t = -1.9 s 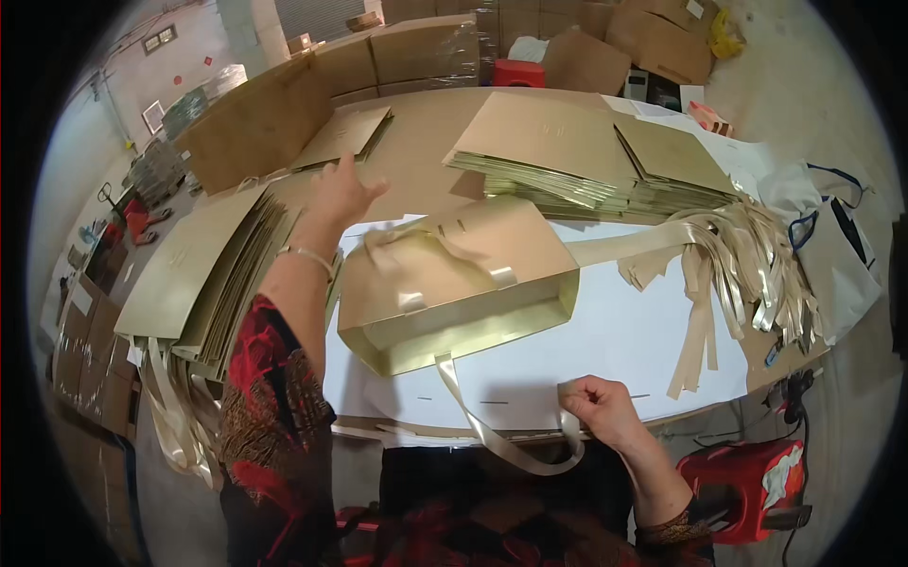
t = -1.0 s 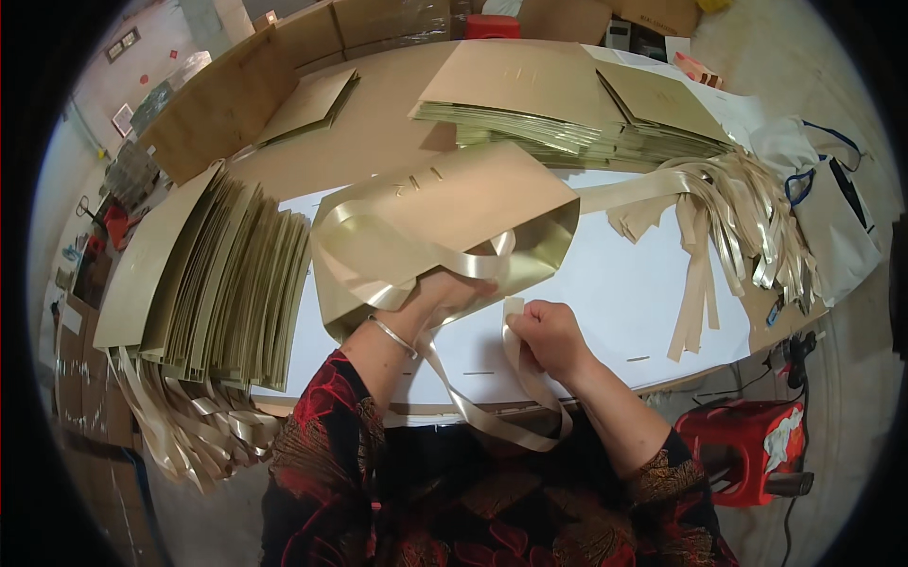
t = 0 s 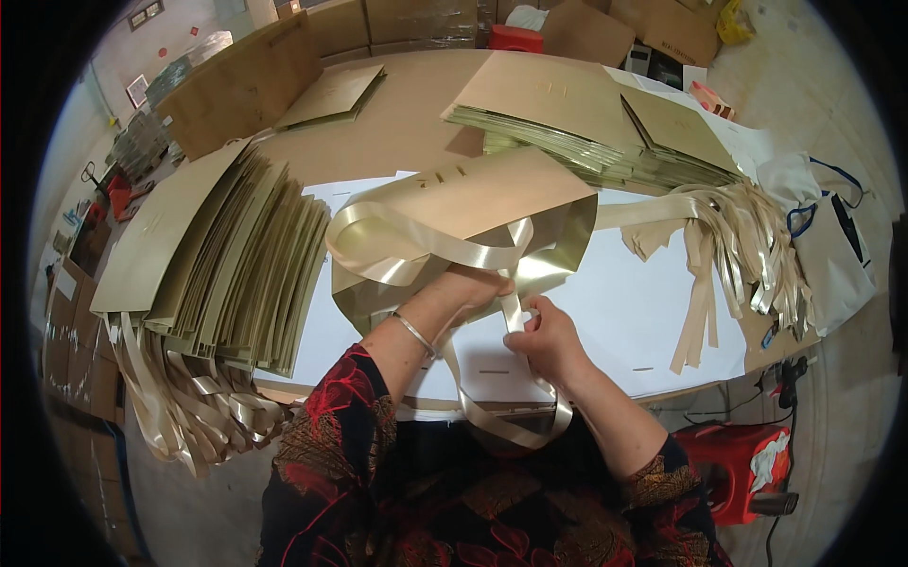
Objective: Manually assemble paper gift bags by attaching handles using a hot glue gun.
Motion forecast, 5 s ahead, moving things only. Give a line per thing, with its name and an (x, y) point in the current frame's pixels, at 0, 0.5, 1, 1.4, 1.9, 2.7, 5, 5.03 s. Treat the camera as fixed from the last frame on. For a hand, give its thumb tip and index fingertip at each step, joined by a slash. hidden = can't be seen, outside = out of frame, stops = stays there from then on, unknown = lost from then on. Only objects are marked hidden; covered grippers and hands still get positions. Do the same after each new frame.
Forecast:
champagne satin ribbon handle: (514, 434) (518, 442) (517, 445) (520, 445) (519, 446) (518, 449) (527, 449) (527, 450)
left hand: (513, 289)/(505, 275) (509, 288)/(501, 276) (413, 327)/(426, 319) (408, 380)/(410, 379) (506, 330)/(524, 308) (509, 337)/(528, 323) (508, 311)/(508, 311) (508, 311)/(508, 311)
right hand: (512, 332)/(519, 319) (533, 320)/(546, 316) (541, 275)/(537, 260) (564, 325)/(567, 322) (545, 327)/(552, 326) (469, 48)/(467, 74) (654, 421)/(655, 380) (641, 420)/(642, 381)

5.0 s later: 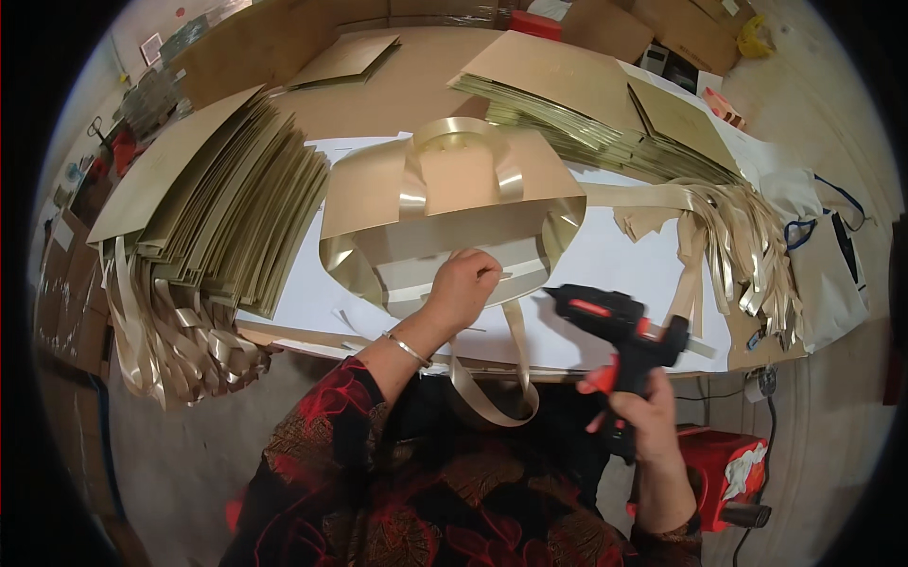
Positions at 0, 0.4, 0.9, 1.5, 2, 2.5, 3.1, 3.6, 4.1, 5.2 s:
black and red hot glue gun: (627, 344) (579, 329) (579, 326) (519, 333) (530, 323) (519, 318) (498, 290) (566, 307) (794, 369) hidden
champagne satin ribbon handle: (499, 418) (501, 418) (500, 422) (486, 414) (487, 417) (484, 415) (482, 415) (491, 419) (481, 402) (483, 411)
left hand: (494, 275)/(494, 274) (493, 280)/(494, 282) (471, 272)/(488, 263) (422, 353)/(435, 337) (425, 356)/(436, 342) (426, 358)/(435, 342) (427, 356)/(435, 341) (420, 354)/(435, 338) (396, 285)/(401, 265) (521, 307)/(527, 256)
right hand: (617, 395)/(622, 356) (564, 378)/(568, 348) (564, 375)/(570, 343) (513, 384)/(513, 365) (528, 378)/(523, 350) (517, 380)/(505, 343) (491, 343)/(496, 314) (575, 356)/(590, 298) (766, 384)/(786, 366) (556, 256)/(568, 259)

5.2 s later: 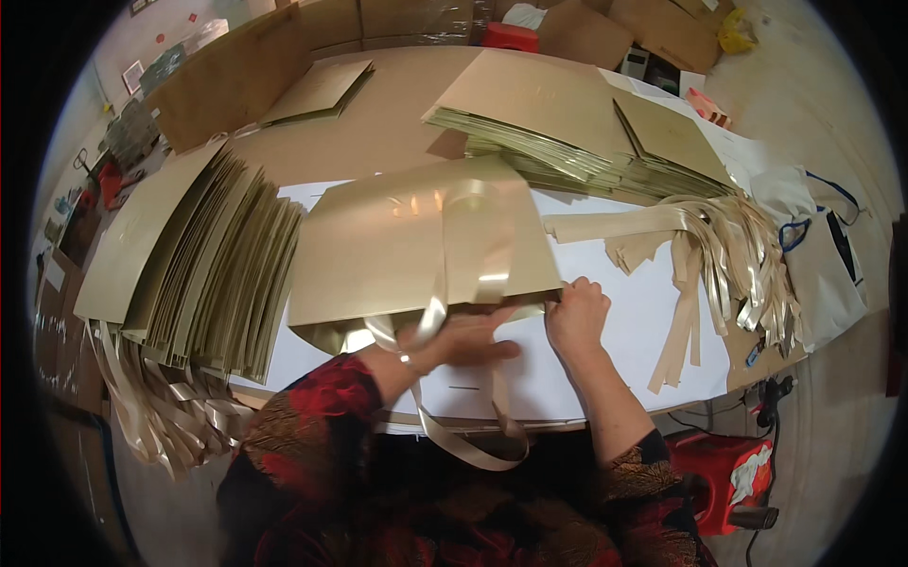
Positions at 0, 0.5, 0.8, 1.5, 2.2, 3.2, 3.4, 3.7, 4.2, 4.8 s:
gold paper gift bag: (423, 248) (419, 250) (439, 250) (459, 329) (53, 316) (147, 257) (134, 242) stops
gold paper gift bag: (528, 96) (528, 96) (528, 96) (528, 96) (528, 96) (526, 100) (531, 104) (482, 250) (489, 318) (480, 290)
champagne satin ribbon handle: (482, 459) (481, 456) (483, 457) (450, 468) (156, 528) hidden hidden hidden hidden hidden
left hand: (514, 356)/(517, 300) (468, 354)/(465, 336) (510, 369)/(515, 329) (309, 316)/(326, 316) unknown
right hand: (547, 295)/(560, 297) (553, 297)/(557, 295) (565, 317)/(568, 304) (647, 321)/(635, 324) (280, 269)/(274, 251) (539, 159)/(549, 127) (548, 168)/(548, 147) (517, 343)/(519, 313) (521, 384)/(534, 369) (506, 339)/(508, 322)

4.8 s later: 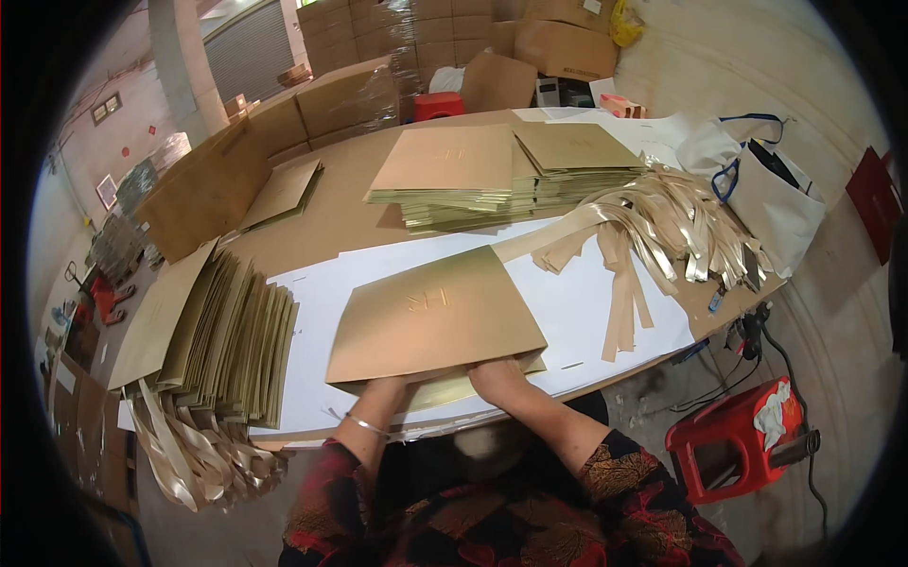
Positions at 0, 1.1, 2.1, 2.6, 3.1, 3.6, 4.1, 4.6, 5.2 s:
gold paper gift bag: (437, 323) (399, 310) (409, 315) (400, 310) (401, 307) (384, 302) (384, 301) (386, 304) (379, 296)
champagne satin ribbon handle: hidden (551, 256) (534, 388) (534, 387) (532, 384) (518, 469) (597, 419) (481, 440) (477, 438)
left hand: (434, 335)/(426, 324) (416, 398)/(394, 350) (431, 357)/(421, 342) (434, 350)/(426, 344) (434, 357)/(426, 344) (407, 365)/(399, 361) (404, 369)/(394, 357) (453, 334)/(446, 328) (444, 325)/(441, 314)
right hand: (466, 355)/(465, 341) (522, 286)/(518, 282) (437, 382)/(438, 388) (438, 374)/(444, 384) (433, 374)/(437, 389) (530, 489)/(542, 475) (782, 393)/(778, 370) (472, 353)/(474, 356) (452, 343)/(455, 350)

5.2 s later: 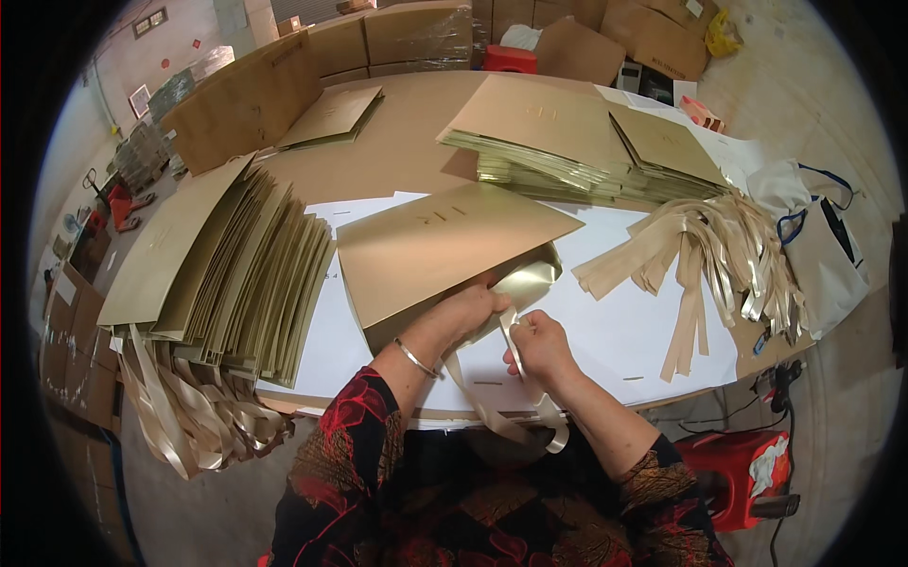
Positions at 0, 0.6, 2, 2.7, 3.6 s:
gold paper gift bag: (451, 258) (454, 262) (491, 264) (492, 266) (482, 267)
champagne satin ribbon handle: (518, 432) (517, 442) (505, 441) (503, 452) (506, 453)
left hand: (510, 302)/(504, 286) (518, 308)/(511, 298) (432, 389)/(436, 382) (523, 357)/(530, 337) (536, 371)/(528, 359)
right hand: (515, 325)/(514, 332) (517, 340)/(532, 352) (565, 363)/(571, 358) (589, 316)/(586, 313) (618, 417)/(620, 402)

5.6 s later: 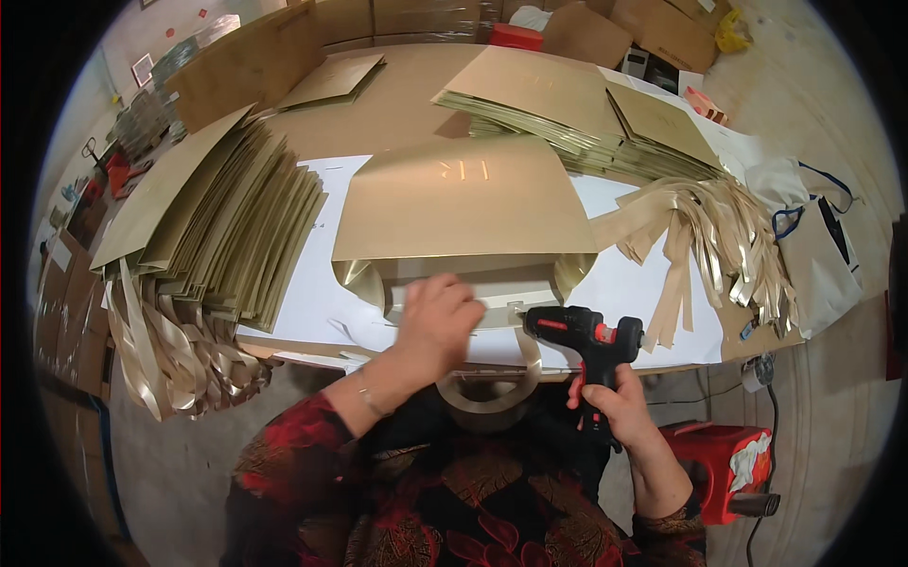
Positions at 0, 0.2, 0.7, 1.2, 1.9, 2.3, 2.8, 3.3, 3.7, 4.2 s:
black and red hot glue gun: (593, 347) (591, 350) (522, 348) (512, 340) (459, 306) (544, 315) (714, 329) (775, 374) (762, 365) (762, 365)
champagne satin ribbon handle: (490, 411) (488, 409) (476, 409) (475, 410) (469, 409) (489, 402) (481, 405) (483, 411) (482, 415) (468, 398)
left hand: (485, 321)/(493, 310) (420, 357)/(433, 342) (425, 364)/(440, 345) (422, 366)/(433, 348) (423, 373)/(434, 361) (420, 362)/(433, 356) (396, 309)/(400, 304) (471, 311)/(464, 289) (542, 316)/(555, 278) (472, 346)/(477, 301)
right hand: (587, 390)/(585, 371) (585, 396)/(581, 373) (533, 402)/(524, 381) (532, 397)/(522, 380) (488, 358)/(487, 333) (568, 367)/(586, 313) (689, 384)/(698, 355) (764, 371)/(766, 372) (670, 326)/(683, 308) (571, 291)/(578, 286)

